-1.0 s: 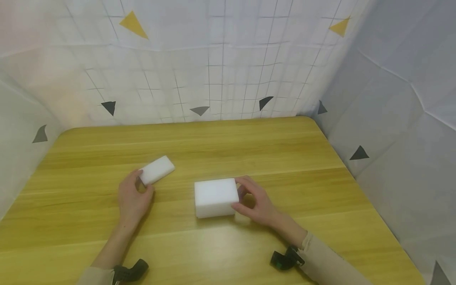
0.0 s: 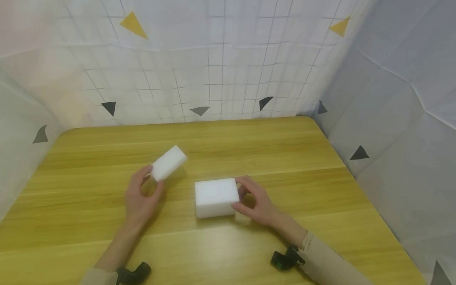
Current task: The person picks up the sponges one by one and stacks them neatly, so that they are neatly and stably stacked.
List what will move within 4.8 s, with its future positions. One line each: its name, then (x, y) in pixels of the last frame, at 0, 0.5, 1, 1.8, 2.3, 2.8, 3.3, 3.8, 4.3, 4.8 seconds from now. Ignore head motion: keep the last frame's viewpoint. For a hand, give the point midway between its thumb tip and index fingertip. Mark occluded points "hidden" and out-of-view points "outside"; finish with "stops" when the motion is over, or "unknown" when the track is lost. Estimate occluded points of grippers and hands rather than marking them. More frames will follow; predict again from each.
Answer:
white rectangular sponge: (169, 163) (175, 163) (184, 168) (194, 175) (203, 183) (211, 189) (212, 191) (214, 191) stops
left hand: (162, 176) (166, 178) (175, 181) (183, 187) (191, 194) (198, 197) (197, 198) (198, 196) (199, 196) (202, 196)

